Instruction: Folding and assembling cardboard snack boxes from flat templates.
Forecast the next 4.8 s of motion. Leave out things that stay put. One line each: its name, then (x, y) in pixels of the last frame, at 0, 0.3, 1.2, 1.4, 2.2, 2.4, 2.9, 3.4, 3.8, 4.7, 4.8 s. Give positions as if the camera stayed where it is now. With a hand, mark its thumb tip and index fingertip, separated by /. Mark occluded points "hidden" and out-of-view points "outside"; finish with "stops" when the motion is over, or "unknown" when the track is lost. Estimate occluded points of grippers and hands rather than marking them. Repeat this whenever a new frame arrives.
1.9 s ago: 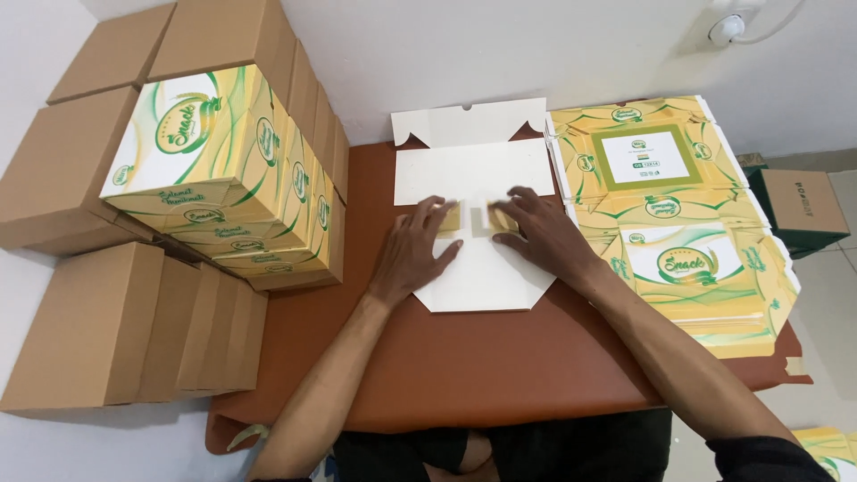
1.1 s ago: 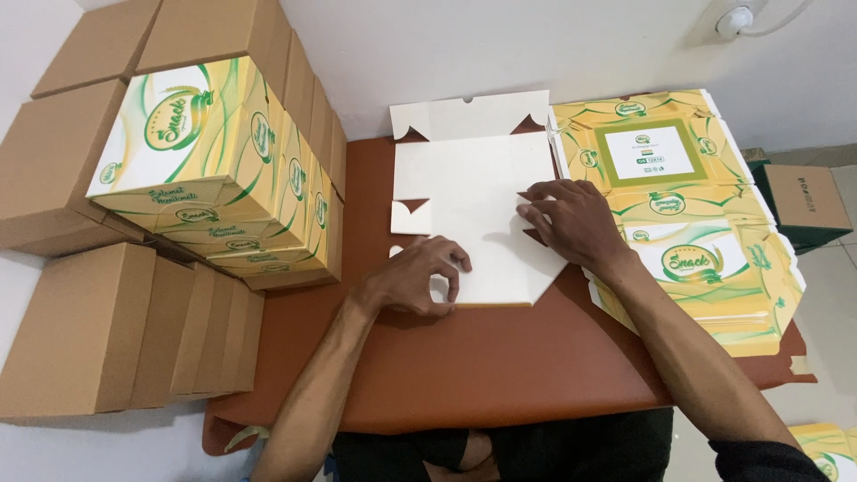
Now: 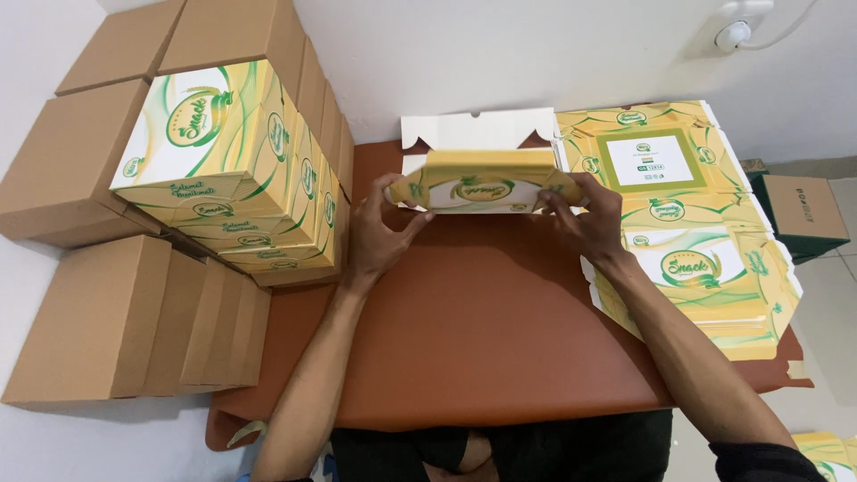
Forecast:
yellow and white snack box template: (482, 177) (493, 179) (470, 201) (467, 201) (474, 213) (470, 233) (469, 216) (467, 227) stops
left hand: (433, 214)/(404, 177) (446, 227)/(405, 168) (440, 231)/(416, 187) (437, 230)/(421, 198) (457, 245)/(443, 204) (447, 244)/(423, 194) (447, 225)/(412, 166) (427, 227)/(434, 255) (457, 248)/(464, 231) (467, 255)/(465, 224) (466, 255)/(466, 224)
right hand: (541, 191)/(551, 180) (561, 181)/(589, 158) (514, 216)/(514, 189) (510, 227)/(501, 208) (503, 237)/(496, 212) (510, 238)/(502, 217) (507, 226)/(530, 155) (529, 228)/(517, 239) (493, 249)/(490, 229) (491, 249)/(484, 227) (491, 248)/(486, 222)

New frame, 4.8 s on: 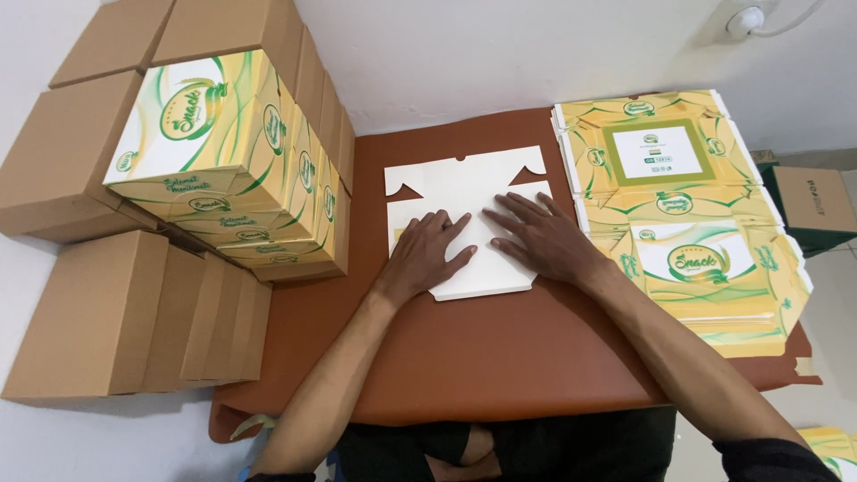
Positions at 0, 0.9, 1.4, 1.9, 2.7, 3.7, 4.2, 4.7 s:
left hand: (470, 249)/(469, 217) (447, 238)/(468, 219) (433, 243)/(446, 244) (438, 243)/(441, 249) (446, 229)/(444, 227) (408, 212)/(429, 204) (411, 211)/(434, 205) (421, 210)/(427, 205)
right hand: (495, 242)/(490, 215) (512, 221)/(509, 186) (530, 209)/(534, 176) (532, 203)/(537, 170) (540, 186)/(548, 176) (549, 212)/(529, 193) (510, 235)/(506, 212) (501, 232)/(499, 196)

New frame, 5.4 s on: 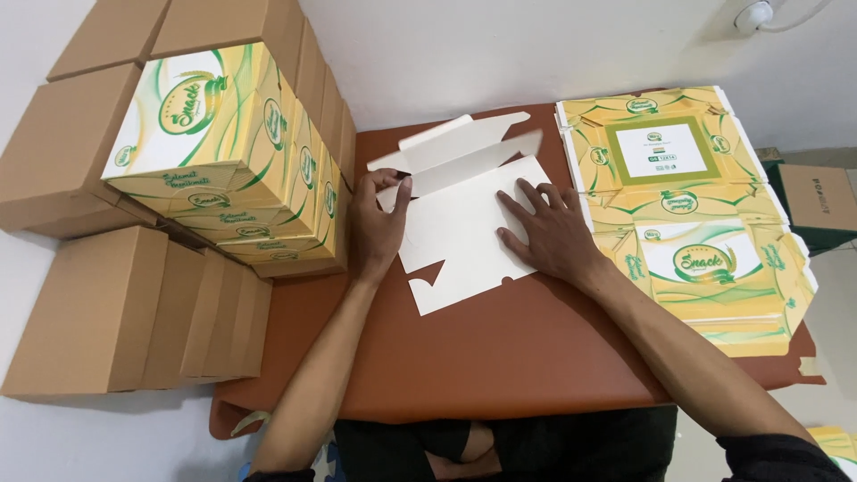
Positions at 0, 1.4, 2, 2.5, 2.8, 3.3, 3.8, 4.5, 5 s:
yellow and white snack box template: (466, 209) (466, 197) (473, 196) (472, 197) (471, 195) (466, 195) (467, 193) (473, 186) (467, 181)
left hand: (410, 180)/(395, 183) (420, 186)/(403, 147) (463, 249)/(458, 207) (460, 254)/(457, 215) (439, 210)/(435, 207) (424, 200)/(428, 219) (456, 275)/(462, 240) (424, 261)/(409, 249) (436, 238)/(424, 226)
right hand: (503, 227)/(502, 197) (491, 244)/(497, 202) (549, 195)/(548, 189) (520, 211)/(511, 198) (508, 250)/(500, 243) (509, 246)/(496, 238) (508, 246)/(493, 242) (572, 200)/(553, 217) (518, 217)/(520, 210)

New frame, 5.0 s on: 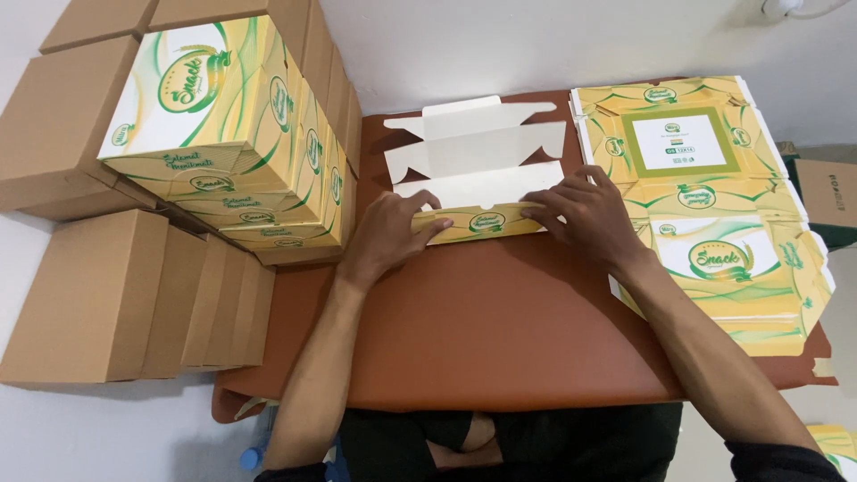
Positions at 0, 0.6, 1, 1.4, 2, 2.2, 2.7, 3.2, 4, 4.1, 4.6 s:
yellow and white snack box template: (477, 171) (476, 173) (476, 177) (475, 179) (480, 198) stops
left hand: (444, 229)/(432, 216) (463, 227)/(476, 186) (479, 231)/(482, 194) (484, 227)/(483, 203) (496, 263)/(490, 225) (498, 268)/(489, 227) (499, 268)/(489, 227) (498, 270)/(490, 229) (449, 229)/(455, 198) (431, 217)/(434, 186) (410, 190)/(403, 161)
right hand: (529, 210)/(531, 202) (503, 225)/(488, 194) (498, 235)/(489, 201) (519, 208)/(510, 191) (544, 195)/(541, 172) (536, 193)/(540, 168) (548, 182)/(540, 168) (556, 169)/(545, 159) (512, 212)/(500, 202) (510, 216)/(499, 206) (498, 233)/(499, 214)

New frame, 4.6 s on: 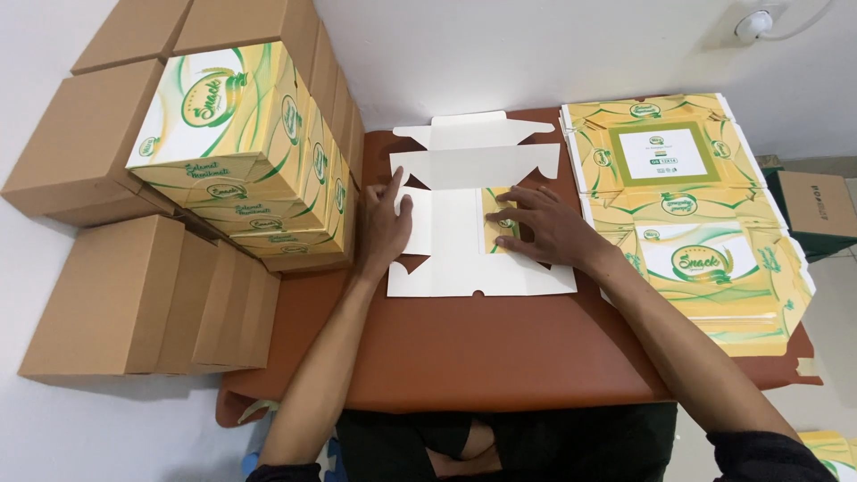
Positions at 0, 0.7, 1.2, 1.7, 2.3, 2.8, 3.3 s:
left hand: (410, 199)/(403, 172) (411, 195)/(389, 158) (418, 185)/(395, 158) (405, 175)/(402, 186) (452, 218)/(456, 195) (469, 239)/(457, 203) (454, 250)/(447, 194)
right hand: (495, 240)/(496, 222) (497, 240)/(491, 216) (498, 240)/(491, 216) (497, 242)/(489, 219) (496, 242)/(490, 218) (495, 238)/(489, 216) (527, 202)/(523, 181)

